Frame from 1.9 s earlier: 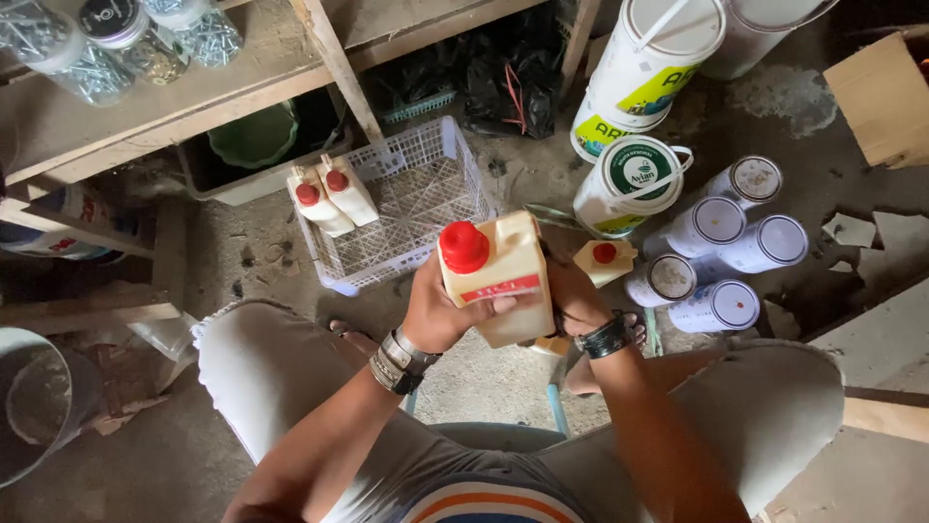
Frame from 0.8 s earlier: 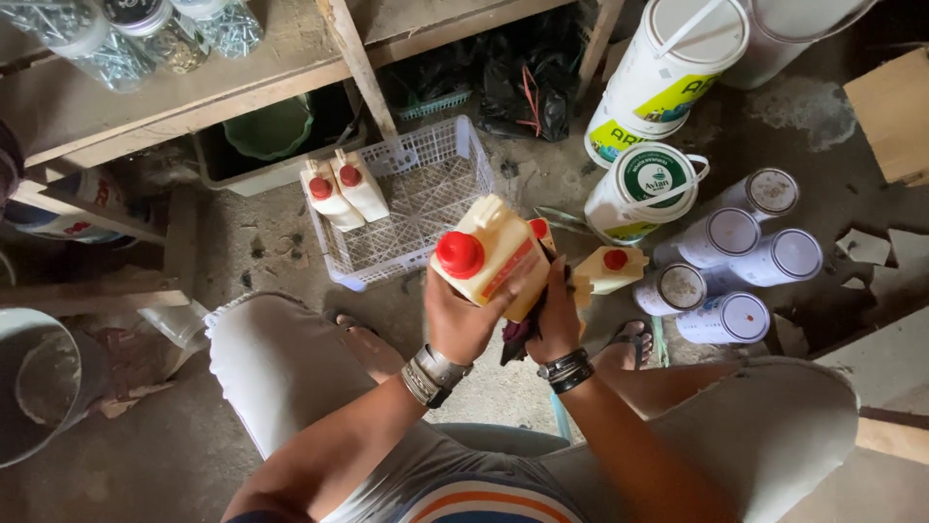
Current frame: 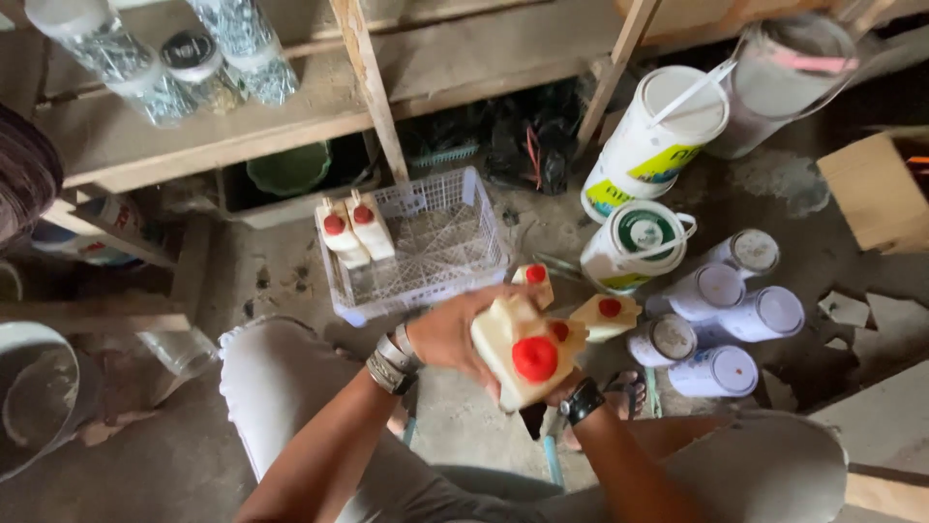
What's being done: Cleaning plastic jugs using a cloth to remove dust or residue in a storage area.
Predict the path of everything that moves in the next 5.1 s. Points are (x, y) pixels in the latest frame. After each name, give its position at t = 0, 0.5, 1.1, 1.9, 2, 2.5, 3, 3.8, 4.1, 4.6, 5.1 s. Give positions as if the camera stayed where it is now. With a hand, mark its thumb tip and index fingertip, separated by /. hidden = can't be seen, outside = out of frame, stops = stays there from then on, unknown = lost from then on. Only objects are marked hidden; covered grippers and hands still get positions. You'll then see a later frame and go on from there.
cream jug with red label and bright red cap: (525, 349) (500, 301) (474, 281) (457, 277) (458, 275) (482, 295) (491, 300) (512, 346) (485, 340) (433, 263) (377, 251)
dark cleaning cloth: (540, 414) (559, 313) (527, 301) (529, 321) (533, 317) (553, 326) (556, 332) (492, 348) stops
left hand: (503, 403)/(545, 296) (529, 316)/(493, 267) (510, 275)/(473, 254) (479, 264)/(440, 243) (481, 264)/(440, 242) (521, 299)/(475, 255) (523, 310)/(480, 266) (506, 375)/(520, 314) (464, 366)/(494, 317) (388, 246)/(428, 236) (384, 270)/(373, 221)
right hand: (539, 335)/(529, 339) (576, 297)/(577, 284) (519, 317)/(531, 275) (533, 338)/(528, 302) (538, 333)/(530, 298) (546, 366)/(541, 342) (544, 378)/(543, 361) (506, 295)/(471, 298) (497, 298)/(459, 289) (433, 247)/(431, 232) (375, 242)/(376, 232)

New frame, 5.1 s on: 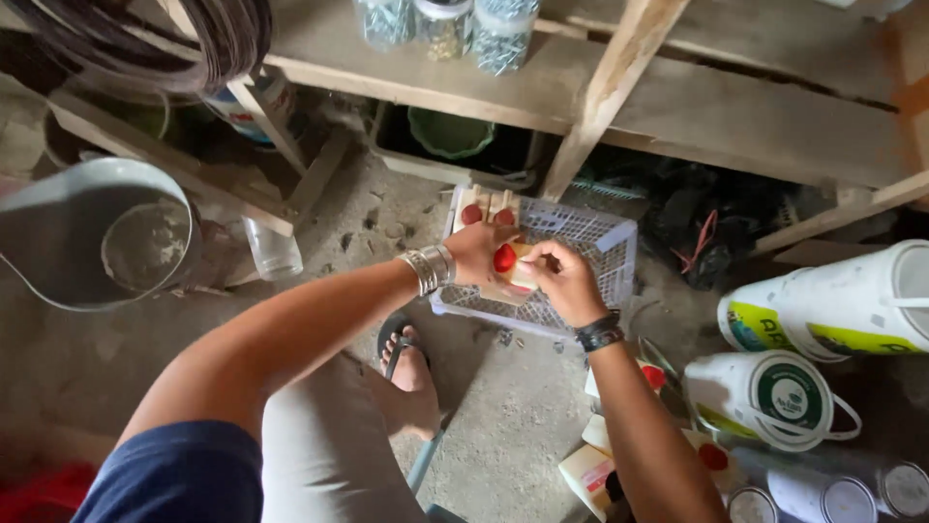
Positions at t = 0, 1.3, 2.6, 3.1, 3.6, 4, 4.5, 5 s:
cream jug with red label and bright red cap: (512, 270) (467, 295) (469, 281) stops
cream jug with dark red cap: (504, 212) (504, 212) (504, 238) (472, 242) stops
left hand: (513, 299)/(526, 239) (469, 305)/(467, 275) (489, 205)/(484, 197) (490, 205)/(497, 203) (486, 214)/(494, 212) (471, 226)/(462, 198) (460, 295)/(456, 259) (457, 293)/(457, 251)
right hand: (522, 267)/(528, 257) (476, 290)/(479, 280) (520, 228)/(525, 232) (487, 247)/(492, 241) (485, 245)/(493, 246) (494, 246)/(497, 235) (496, 219)/(498, 208) (487, 208)/(515, 195)

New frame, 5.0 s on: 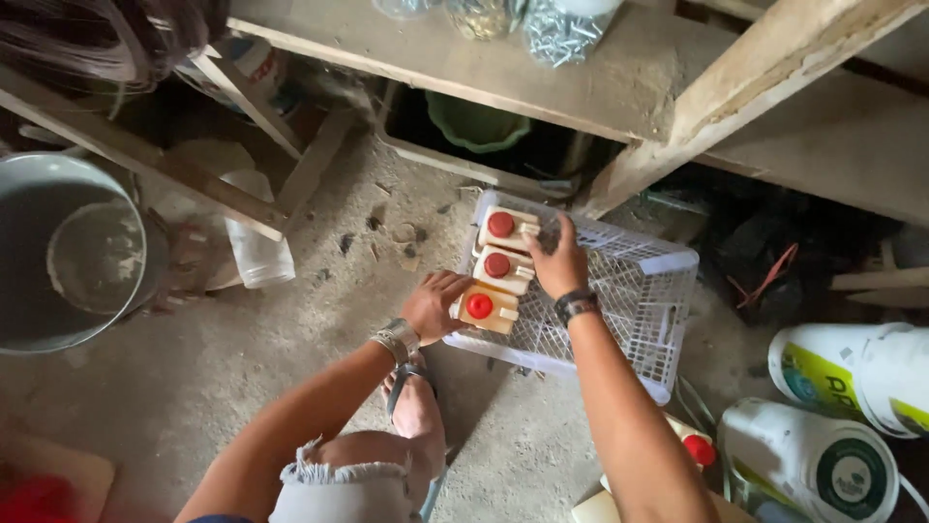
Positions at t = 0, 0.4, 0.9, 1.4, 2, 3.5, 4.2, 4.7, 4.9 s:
left hand: (474, 330)/(476, 280) (471, 330)/(478, 283) (469, 330)/(476, 285) (463, 336)/(466, 283) (467, 314)/(474, 275) outside/(632, 515) outside outside outside
right hand: (519, 236)/(554, 217) (501, 290)/(524, 268) (519, 250)/(524, 264) (526, 261)/(534, 273) (509, 314)/(520, 297) outside outside outside outside

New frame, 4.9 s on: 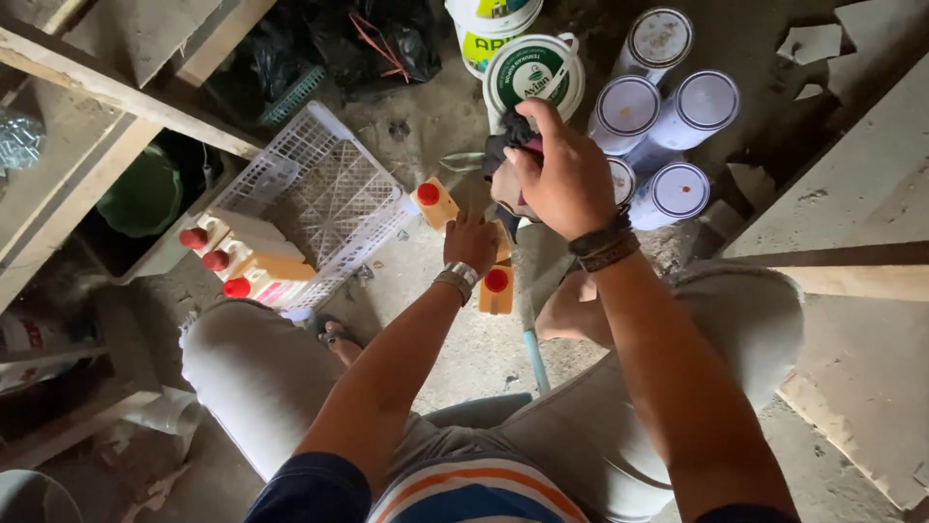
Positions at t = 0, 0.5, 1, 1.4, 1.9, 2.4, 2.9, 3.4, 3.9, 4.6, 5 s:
dark cleaning cloth: (511, 157) (495, 185) (391, 223) (400, 208) (410, 199) (390, 201) (325, 74) (258, 144) (295, 198) (258, 212) (387, 48)
plain cream jug with red cap: (496, 241) (462, 248) (336, 299) (317, 248) (326, 210) (308, 219) (277, 195) (295, 189) (313, 186) (271, 197) (275, 201)
left hand: (496, 242)/(492, 238) (452, 246)/(451, 245) (338, 260)/(336, 246) (162, 219)/(297, 199) (381, 269)/(360, 199) (366, 263)/(337, 207) (324, 243)/(299, 209) (347, 232)/(301, 208) (357, 223)/(309, 207) (332, 240)/(294, 224) (332, 243)/(295, 227)
right hand: (512, 153)/(518, 109) (505, 176)/(489, 169) (381, 301)/(374, 225) (358, 249)/(342, 164) (361, 215)/(378, 139) (346, 247)/(353, 147) (371, 48)/(366, 13) (249, 159)/(246, 115) (271, 195)/(272, 176) (273, 187)/(252, 182) (389, 18)/outside

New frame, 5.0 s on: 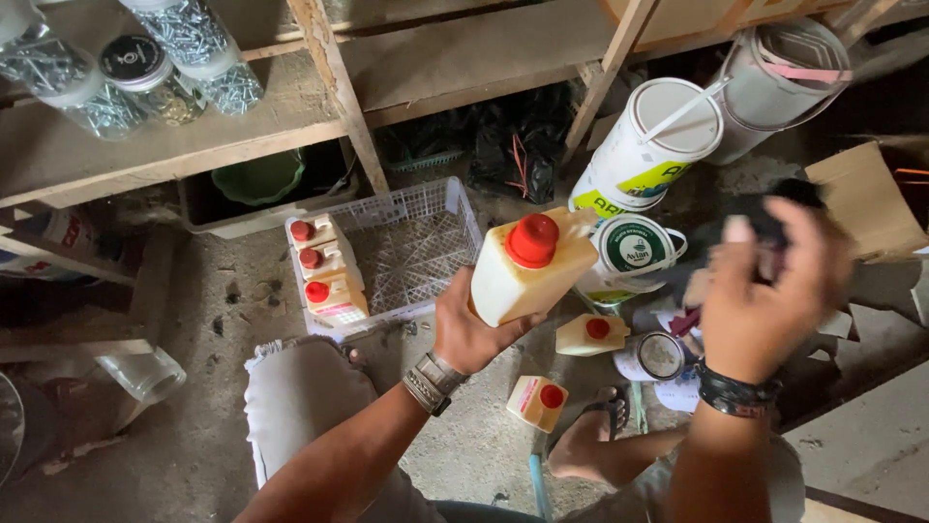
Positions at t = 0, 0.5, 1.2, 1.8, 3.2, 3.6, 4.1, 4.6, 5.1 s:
dark cleaning cloth: (748, 240) (570, 257) (547, 278) (562, 273) (620, 303) (580, 341) (535, 420) (495, 415) (540, 353)
plain cream jug with red cap: (528, 269) (515, 267) (520, 257) (520, 271) (548, 331) (529, 330) (486, 379) (483, 411) (498, 398)
left hand: (534, 316)/(488, 285) (518, 313)/(481, 273) (514, 305)/(495, 270) (538, 322)/(498, 287) (548, 390)/(548, 324) (496, 345)/(526, 339) (431, 352)/(463, 339) (446, 368)/(480, 365) (450, 360)/(492, 363)
right hand: (745, 220)/(773, 205) (557, 270)/(580, 237) (510, 325)/(503, 305) (595, 298)/(577, 284) (589, 314)/(620, 290) (553, 342)/(585, 329) (513, 450)/(531, 429) (511, 412)/(509, 391) (556, 329)/(550, 314)

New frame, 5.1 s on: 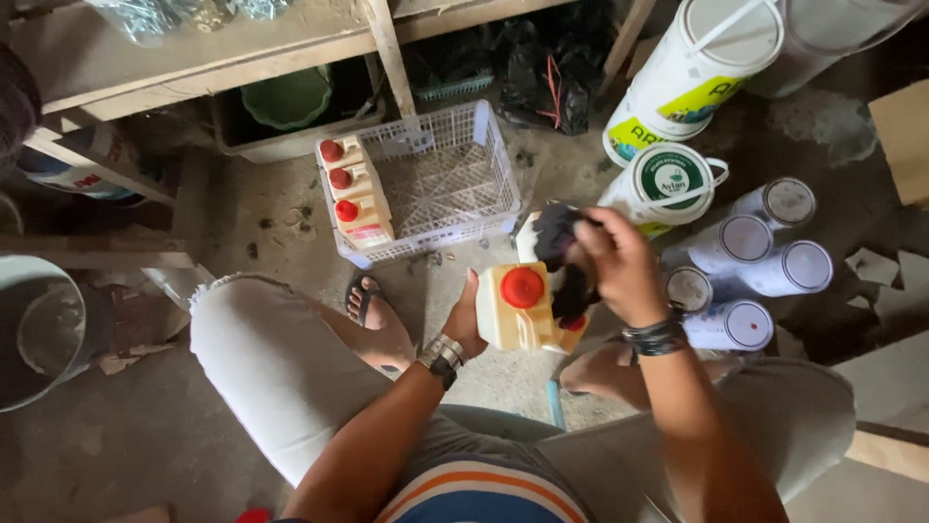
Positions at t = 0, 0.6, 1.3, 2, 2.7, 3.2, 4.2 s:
dark cleaning cloth: (563, 250) (543, 245) (595, 239) (557, 277) (530, 277) (502, 270) (543, 291)
plain cream jug with red cap: (518, 305) (508, 281) (492, 268) (498, 273) (500, 264) (499, 260) (522, 289)
left hand: (473, 266)/(513, 273) (459, 254)/(504, 256) (439, 248)/(497, 250) (444, 252)/(490, 246) (448, 246)/(477, 253) (448, 252)/(470, 249) (473, 262)/(512, 264)
right hand: (582, 224)/(577, 211) (541, 277)/(541, 220) (622, 268)/(603, 241) (588, 306)/(559, 291) (540, 298)/(531, 266) (514, 305)/(500, 266) (574, 281)/(564, 270)

